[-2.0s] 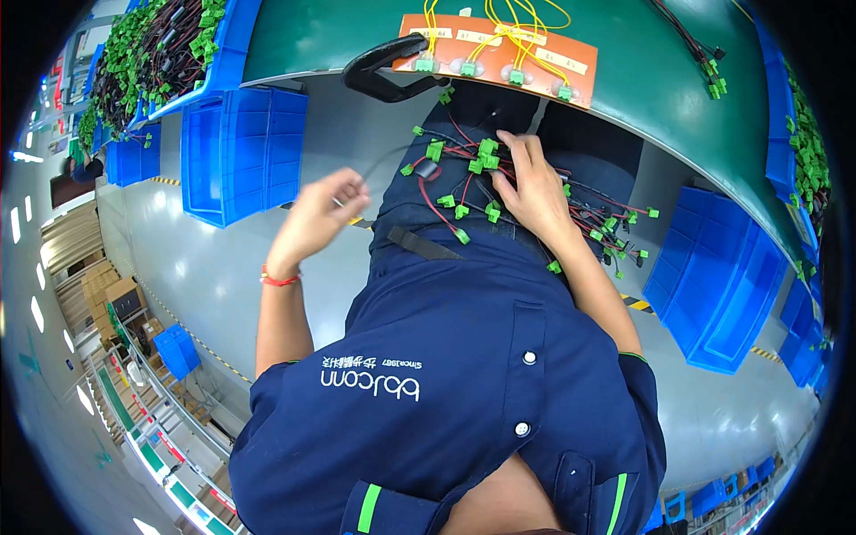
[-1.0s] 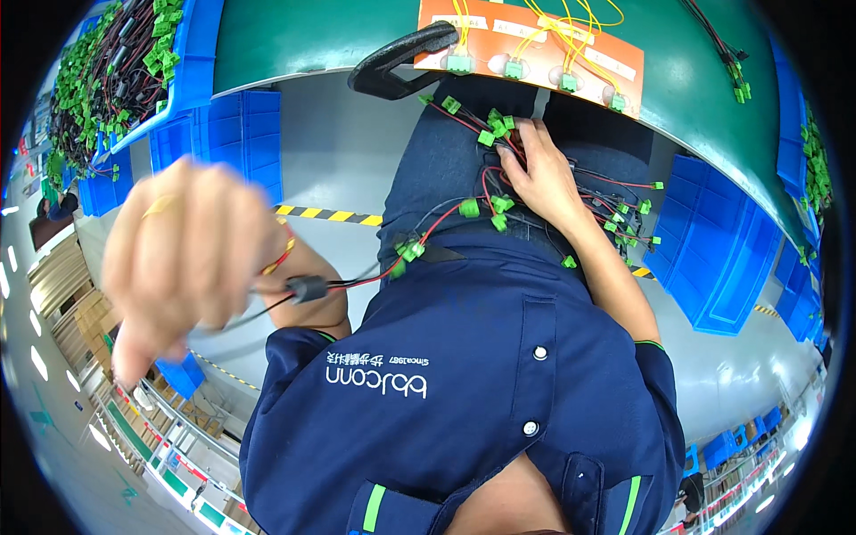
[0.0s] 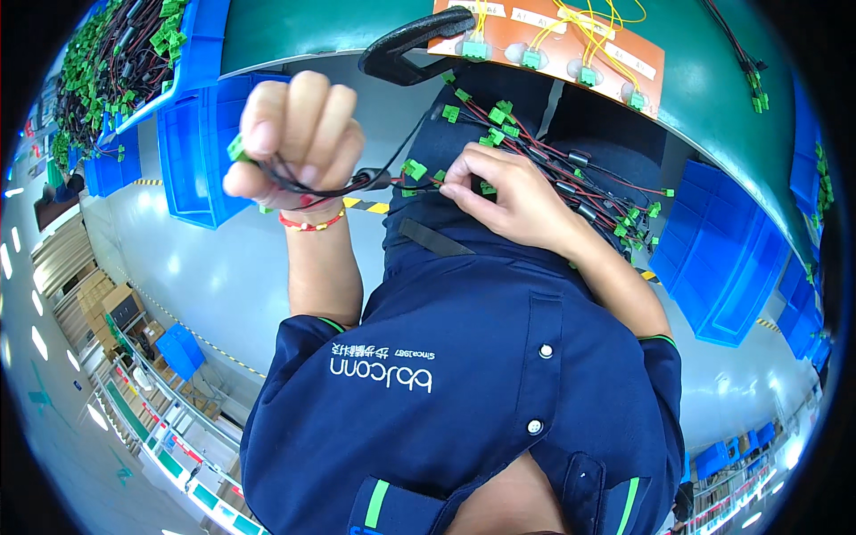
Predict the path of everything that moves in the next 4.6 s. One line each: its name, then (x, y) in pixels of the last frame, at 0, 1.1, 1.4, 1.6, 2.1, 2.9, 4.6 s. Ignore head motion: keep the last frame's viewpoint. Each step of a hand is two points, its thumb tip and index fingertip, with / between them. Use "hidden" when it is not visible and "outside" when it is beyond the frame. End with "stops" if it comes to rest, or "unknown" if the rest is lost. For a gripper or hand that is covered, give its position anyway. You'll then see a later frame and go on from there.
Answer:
red and black wire harness with green connectors: (373, 179) (506, 182) (483, 176) (475, 185) (499, 175) (481, 195) (499, 166)
left hand: (217, 209)/(249, 159) (443, 71)/(516, 84) (471, 79)/(516, 82) (464, 77)/(510, 83) (468, 68)/(505, 86) (498, 143)/(509, 175) (521, 189)/(527, 186)
right hand: (454, 193)/(459, 187) (577, 223)/(572, 204) (484, 195)/(499, 167) (482, 170)/(479, 172) (508, 170)/(485, 166) (560, 111)/(515, 93) (527, 80)/(495, 77)

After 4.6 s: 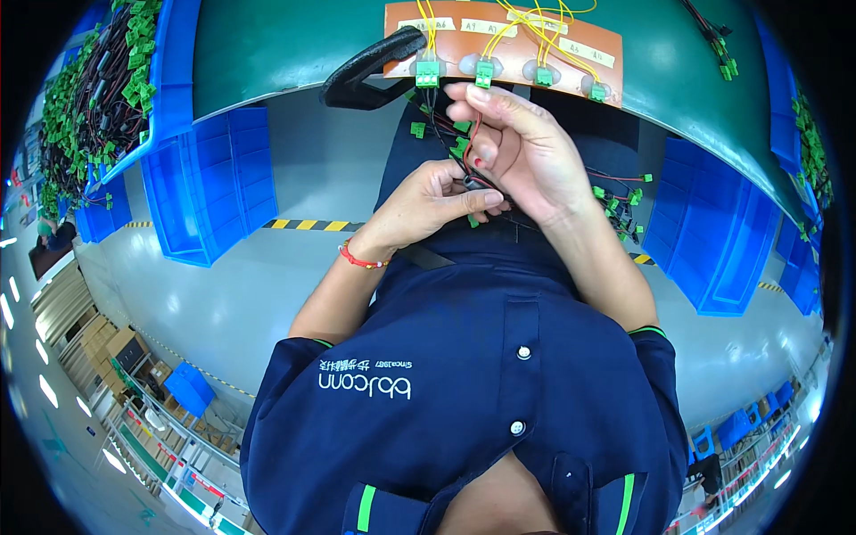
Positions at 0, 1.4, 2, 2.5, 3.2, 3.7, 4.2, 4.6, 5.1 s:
red and black wire harness with green connectors: (471, 181) (511, 163) (533, 163) (531, 155) (549, 157) (552, 156) (569, 156) (564, 159) (504, 134)
left hand: (496, 199)/(502, 195) (527, 170)/(537, 145) (507, 153)/(528, 129) (517, 158)/(520, 144) (533, 101)/(571, 127) (530, 106)/(566, 129) (529, 106)/(565, 121) (542, 143)/(554, 116) (422, 104)/(434, 103)
right hand: (485, 93)/(454, 94) (523, 174)/(512, 191) (587, 134)/(540, 165) (563, 114)/(535, 153) (598, 121)/(567, 147) (575, 143)/(564, 116) (618, 151)/(650, 136) (613, 147)/(629, 131) (577, 133)/(558, 105)

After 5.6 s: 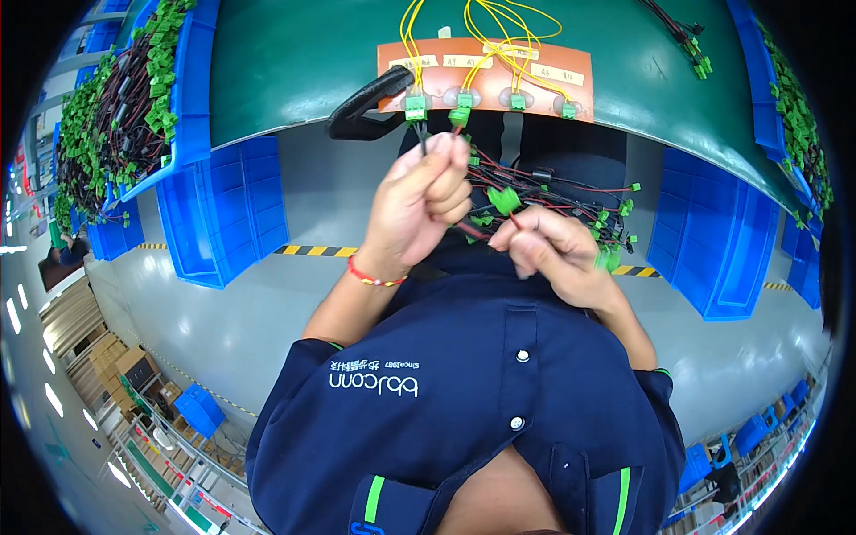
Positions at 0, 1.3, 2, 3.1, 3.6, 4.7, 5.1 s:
red and black wire harness with green connectors: (471, 230) (419, 179) (443, 214) (380, 157) (383, 147) (407, 191) (466, 223)
red and black wire harness with green connectors: hidden (502, 215) (510, 196) (443, 179) (443, 181) (471, 190) (494, 197)
left hand: (437, 140)/(460, 160) (433, 155)/(449, 140) (505, 225)/(516, 176) (412, 127)/(435, 143) (414, 121)/(432, 135) (441, 183)/(454, 175) (500, 204)/(511, 171)
right hand: (516, 246)/(499, 243) (494, 217)/(506, 211) (524, 145)/(491, 174) (479, 158)/(451, 156) (466, 133)/(446, 145) (564, 212)/(551, 197) (519, 215)/(509, 205)

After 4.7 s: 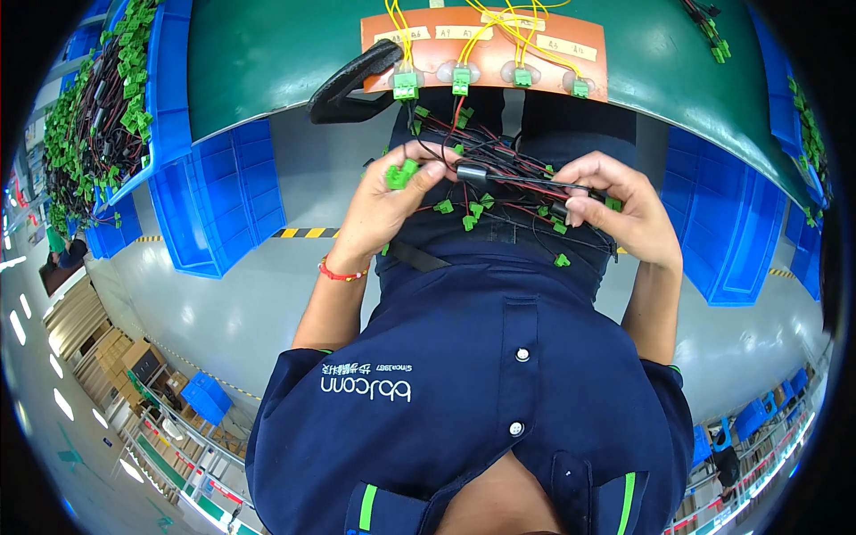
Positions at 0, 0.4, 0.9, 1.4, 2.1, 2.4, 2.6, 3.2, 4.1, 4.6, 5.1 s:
red and black wire harness with green connectors: (401, 175) (467, 211) (454, 195) (460, 208) (408, 205) (393, 215) (402, 221) (455, 227) (420, 197) (432, 173) (353, 155)
red and black wire harness with green connectors: (472, 173) (497, 181) (505, 181) (507, 199) (463, 164) (448, 165) (450, 166) (527, 175) (480, 197) (486, 183) (480, 151)
left hand: (439, 165)/(452, 156) (504, 190)/(517, 153) (501, 185)/(502, 182) (508, 205)/(508, 200) (448, 174)/(452, 167) (426, 185)/(430, 174) (440, 192)/(442, 179) (493, 186)/(508, 175) (466, 195)/(484, 198) (479, 168)/(494, 179) (395, 144)/(416, 113)
right hand: (573, 198)/(559, 181) (524, 200)/(513, 189) (565, 218)/(561, 199) (588, 204)/(587, 195) (538, 131)/(521, 132) (530, 112)/(513, 120) (537, 102)/(513, 102) (563, 124)/(533, 123) (582, 111)/(536, 109) (530, 140)/(518, 131) (676, 217)/(645, 209)

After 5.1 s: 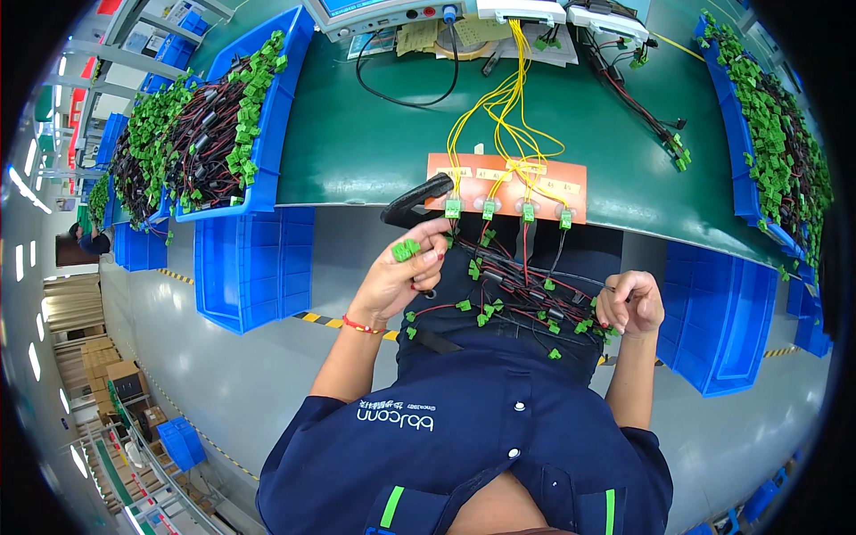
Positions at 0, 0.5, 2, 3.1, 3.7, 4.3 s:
red and black wire harness with green connectors: (405, 251) (414, 241) (382, 265) (439, 312) (418, 253) (421, 246)
red and black wire harness with green connectors: (495, 261) (508, 277) (392, 246) (458, 291) (420, 229) (423, 221)
red and black wire harness with green connectors: hidden hidden (500, 263) (480, 290) (480, 268) (472, 260)
left hand: (437, 248)/(454, 228) (430, 230)/(463, 229) (412, 249)/(425, 274) (481, 309)/(489, 323) (449, 227)/(466, 241) (451, 220)/(464, 238)
right hand: (639, 301)/(614, 299) (619, 295)/(592, 291) (514, 277)/(522, 267) (492, 295)/(486, 301) (508, 268)/(491, 262) (488, 230)/(472, 236)

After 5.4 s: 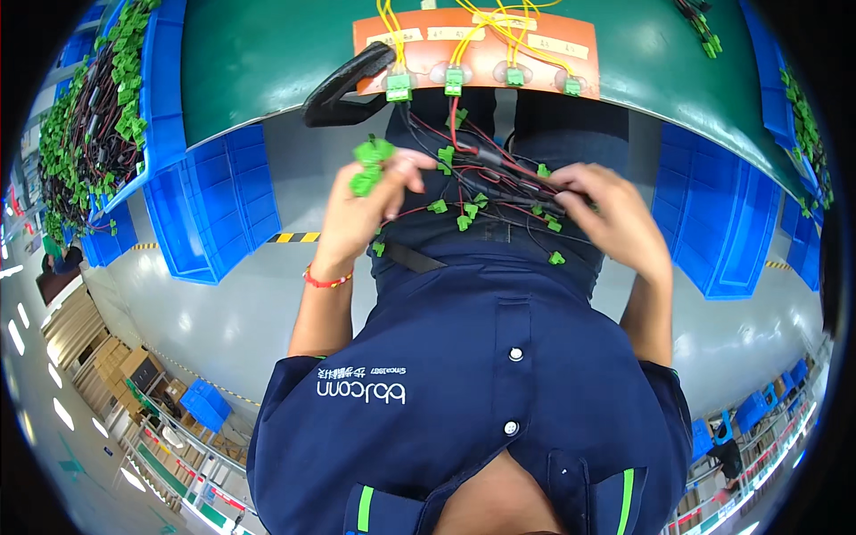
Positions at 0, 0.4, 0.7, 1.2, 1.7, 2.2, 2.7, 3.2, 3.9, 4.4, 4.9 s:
red and black wire harness with green connectors: (365, 179) (466, 226) (451, 192) (451, 175) (457, 158) (459, 136) (457, 128) (364, 201) (438, 218) (372, 149) (398, 166)
red and black wire harness with green connectors: (373, 152) (484, 192) (465, 154) (459, 137) (470, 124) (467, 105) (468, 98) (362, 163) (456, 200) (373, 120) (405, 137)
red and black wire harness with green connectors: (487, 158) (533, 196) (515, 174) (512, 163) (526, 169) (531, 174) (531, 177) (474, 151) (474, 151) (476, 148) (474, 219)
left hand: (406, 159)/(425, 164) (521, 202)/(538, 167) (507, 171)/(512, 164) (494, 153)/(497, 141) (506, 133)/(516, 144) (506, 112)/(537, 132) (504, 102)/(546, 115) (395, 148)/(434, 134) (454, 200)/(479, 184) (401, 105)/(437, 99) (444, 140)/(460, 175)
right hand: (563, 197)/(556, 183) (551, 204)/(550, 179) (537, 164)/(521, 153) (558, 144)/(542, 137) (576, 111)/(571, 122) (572, 118)/(552, 121) (570, 138)/(550, 150) (517, 189)/(517, 162) (612, 195)/(571, 199) (601, 139)/(580, 137) (535, 175)/(506, 185)

